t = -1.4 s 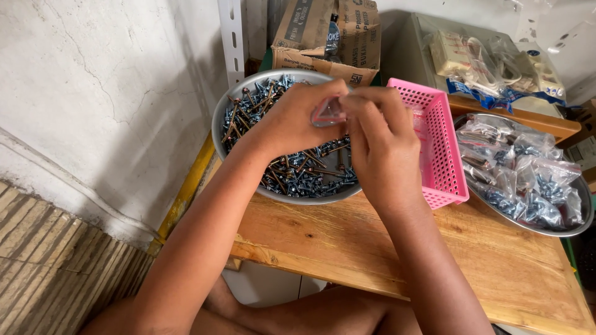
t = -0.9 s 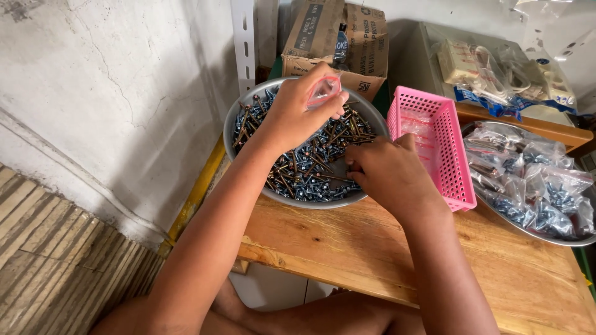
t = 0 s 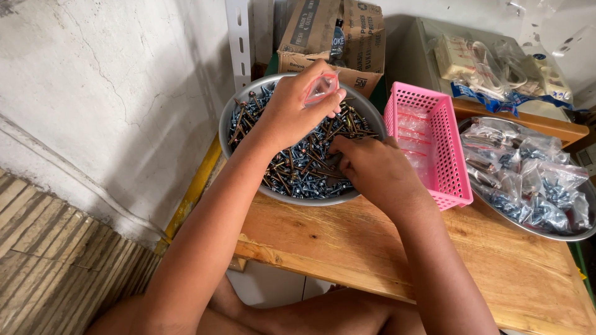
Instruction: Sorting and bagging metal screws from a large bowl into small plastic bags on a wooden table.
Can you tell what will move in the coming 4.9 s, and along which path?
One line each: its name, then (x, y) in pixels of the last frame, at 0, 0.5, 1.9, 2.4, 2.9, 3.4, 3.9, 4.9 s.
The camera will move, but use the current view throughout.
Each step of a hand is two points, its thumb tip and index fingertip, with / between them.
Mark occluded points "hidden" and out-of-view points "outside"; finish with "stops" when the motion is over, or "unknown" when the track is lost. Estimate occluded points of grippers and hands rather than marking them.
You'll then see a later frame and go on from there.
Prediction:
small clear zip bag with red seal: (320, 89) (323, 90) (330, 108) (306, 73) (306, 76) (301, 74) (302, 75) (306, 77)
left hand: (343, 97)/(337, 86) (343, 99)/(339, 89) (349, 126)/(344, 111) (327, 77)/(316, 73) (324, 78)/(310, 76) stops
right hand: (348, 163)/(337, 153) (361, 173)/(348, 160) (354, 117)/(353, 101) (330, 166)/(325, 152) (324, 165)/(311, 143) (314, 168)/(303, 148) (317, 172)/(307, 160) (314, 173)/(301, 163)

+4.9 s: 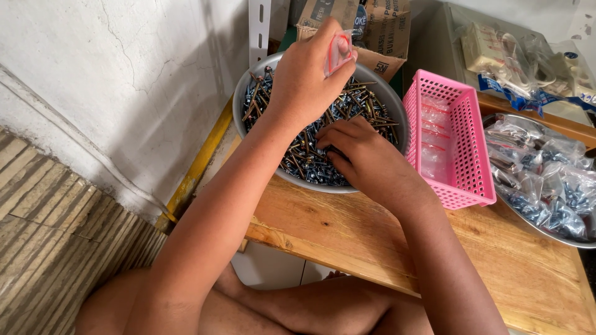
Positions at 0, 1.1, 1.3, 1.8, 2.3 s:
small clear zip bag with red seal: (339, 54) (364, 95) (350, 76) (324, 46) (326, 44)
handful of small blue screws: hidden (377, 89) (327, 127) (314, 101) (319, 98)
left hand: (354, 58)/(340, 52) (383, 117)/(381, 96) (382, 86)/(373, 78) (354, 49)/(354, 36) (355, 47)/(353, 42)
right hand: (335, 159)/(322, 147) (390, 88)/(390, 81) (399, 95)/(400, 85) (330, 160)/(315, 138) (329, 157)/(325, 148)

